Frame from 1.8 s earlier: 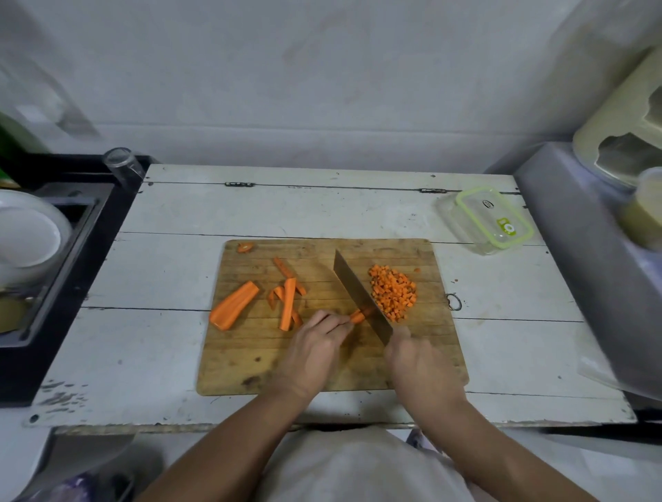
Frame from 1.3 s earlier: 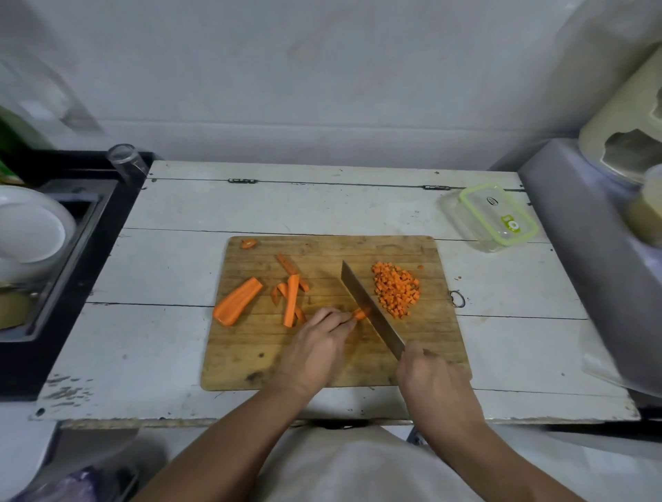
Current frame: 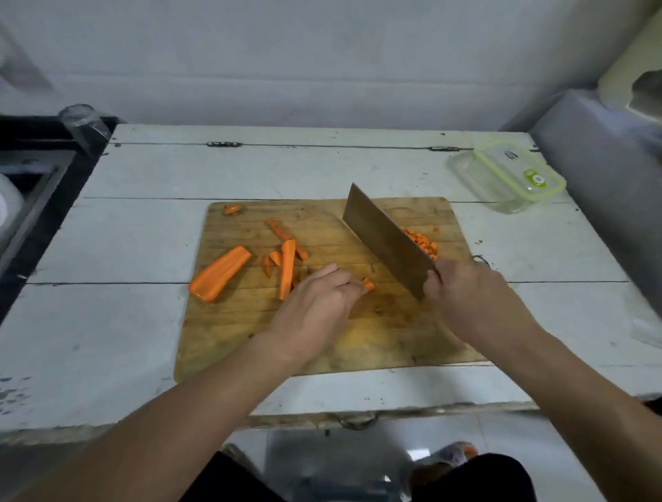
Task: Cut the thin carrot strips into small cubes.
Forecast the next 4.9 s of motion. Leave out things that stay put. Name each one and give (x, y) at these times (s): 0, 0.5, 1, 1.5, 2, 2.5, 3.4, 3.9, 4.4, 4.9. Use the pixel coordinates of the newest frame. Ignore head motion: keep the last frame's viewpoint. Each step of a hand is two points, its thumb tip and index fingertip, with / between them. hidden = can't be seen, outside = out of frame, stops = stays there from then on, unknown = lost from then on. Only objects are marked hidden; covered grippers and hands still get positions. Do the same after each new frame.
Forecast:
cleaver with wooden handle: (390, 242) (401, 264) (374, 248) (374, 264) (378, 273) (403, 251) (387, 254) (375, 253) (377, 269) (383, 265)
left hand: (344, 298)/(364, 289) (361, 284)/(372, 275) (348, 286)/(371, 276) (349, 285)/(365, 275) (344, 289)/(357, 281) (350, 284)/(359, 277) (355, 282)/(366, 272) stops
right hand: (433, 272)/(440, 292) (441, 284)/(452, 309) (414, 276)/(413, 273) (414, 292)/(417, 305) (422, 295)/(430, 311) (442, 271)/(447, 284) (432, 275)/(436, 294) (414, 275)/(416, 291) (420, 295)/(419, 306) (428, 292)/(430, 306)

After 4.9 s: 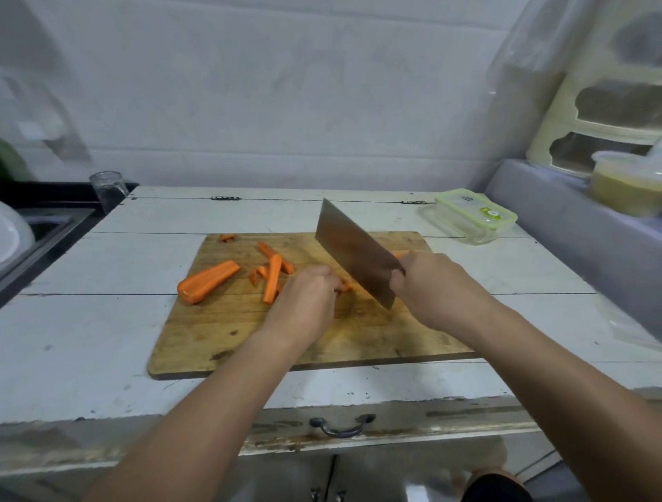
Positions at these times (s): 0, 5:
cleaver with wooden handle: (359, 253) (340, 267)
left hand: (335, 285)/(345, 280) (270, 275)/(261, 283)
right hand: (401, 274)/(406, 289) (376, 308)/(377, 316)

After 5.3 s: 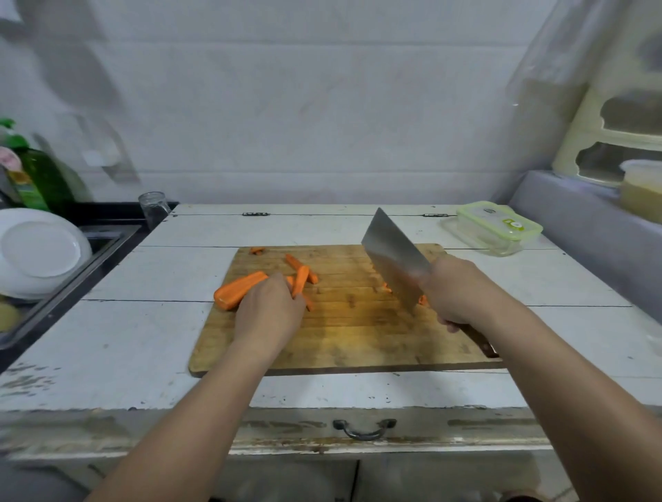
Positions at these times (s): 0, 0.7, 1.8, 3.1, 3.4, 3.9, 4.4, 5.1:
cleaver with wooden handle: (396, 256) (402, 257) (434, 240) (398, 286) (407, 291) (416, 271) (378, 285) (409, 271)
long thick carrot stick: (300, 282) (354, 288) (361, 303) (361, 303) (361, 303) (361, 303) (322, 300) (375, 304)
left hand: (298, 288)/(291, 294) (348, 292)/(345, 290) (341, 240)/(366, 229) (348, 237)/(379, 245) (369, 257)/(397, 263) (331, 222)/(346, 219) (305, 301)/(309, 293) (360, 316)/(365, 302)
right hand: (427, 288)/(429, 296) (441, 281)/(438, 295) (474, 265)/(483, 279) (476, 319)/(473, 308) (477, 324)/(473, 312) (474, 298)/(481, 290) (416, 307)/(420, 326) (442, 295)/(446, 310)

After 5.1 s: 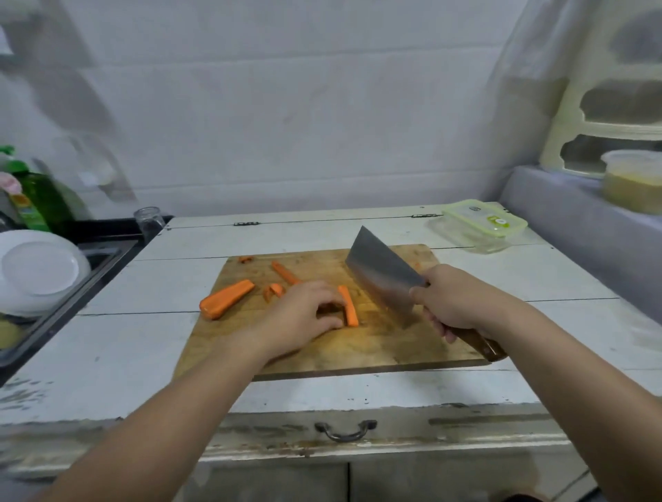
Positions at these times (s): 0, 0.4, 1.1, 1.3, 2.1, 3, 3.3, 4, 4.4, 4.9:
cleaver with wooden handle: (386, 272) (369, 263) (360, 283) (358, 284) (360, 286) (354, 273) (361, 263) (356, 281) stops
left hand: (341, 319)/(345, 305) (358, 315)/(361, 298) (356, 327)/(360, 300) (355, 327)/(365, 305) (357, 330)/(365, 304) (358, 331)/(368, 306) (332, 319)/(329, 323) (355, 332)/(353, 295) stops
right hand: (418, 295)/(424, 309) (412, 280)/(415, 296) (408, 300)/(411, 310) (409, 298)/(408, 309) (401, 303)/(408, 314) (397, 297)/(399, 306) (401, 285)/(405, 298) (397, 295)/(409, 312) (404, 304)/(406, 312) (393, 302)/(405, 314)

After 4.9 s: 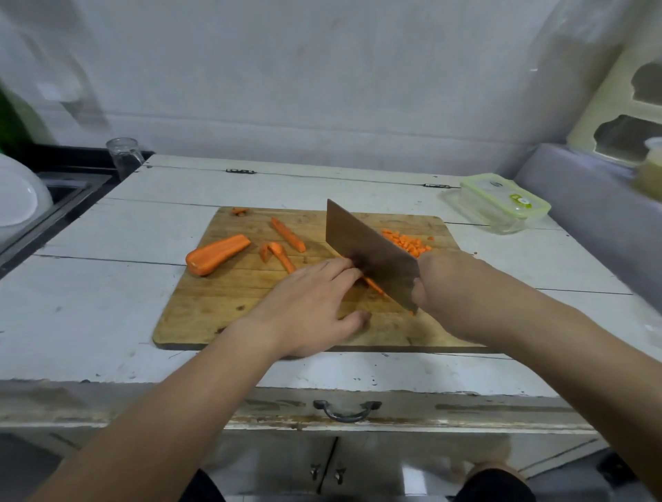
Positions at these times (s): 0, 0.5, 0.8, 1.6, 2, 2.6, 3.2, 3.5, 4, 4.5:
cleaver with wooden handle: (372, 253) (374, 253) (371, 244) (386, 219) (394, 212) (437, 211) (446, 207) (459, 203) (407, 241) (423, 221)
long thick carrot stick: (372, 285) (372, 284) (372, 285) (361, 249) (345, 239) (405, 231) (401, 270) (367, 246) (346, 252) (367, 277)
left hand: (369, 306)/(365, 263) (369, 306)/(365, 264) (372, 306)/(367, 269) (364, 225)/(376, 224) (353, 224)/(365, 229) (403, 238)/(423, 230) (390, 261)/(442, 233) (359, 247)/(367, 258) (348, 254)/(346, 261) (372, 279)/(358, 276)
right hand: (416, 280)/(430, 295) (417, 281)/(427, 294) (412, 268)/(420, 281) (424, 251)/(429, 263) (432, 246)/(432, 253) (457, 245)/(456, 253) (459, 241)/(463, 248) (473, 242)/(472, 245) (439, 261)/(445, 273) (451, 244)/(448, 254)

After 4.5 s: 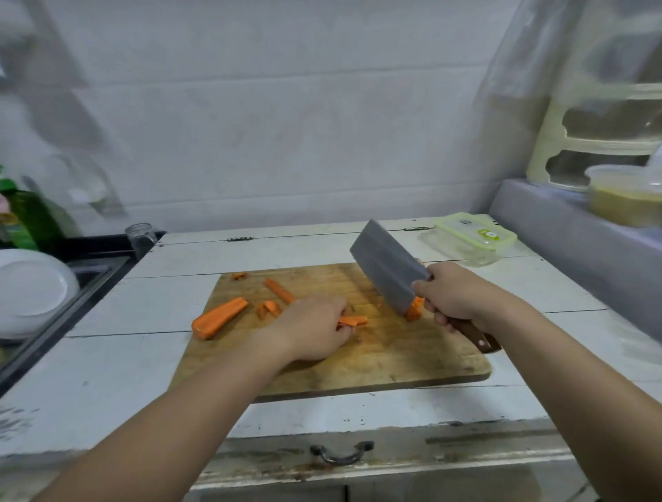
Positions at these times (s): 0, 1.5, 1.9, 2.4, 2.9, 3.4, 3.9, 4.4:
cleaver with wooden handle: (391, 266) (385, 277) (379, 277) (363, 290) (360, 298) (362, 297) (350, 286) (352, 301)
left hand: (354, 323)/(341, 322) (345, 325)/(347, 315) (346, 320)/(355, 310) (353, 318)/(357, 311) (348, 324)/(357, 311) (347, 325)/(357, 315) stops
right hand: (418, 283)/(417, 293) (413, 296)/(416, 306) (410, 297)/(414, 308) (403, 304)/(408, 318) (400, 307)/(402, 312) (410, 312)/(406, 314) (385, 297)/(382, 298) (395, 316)/(391, 317)

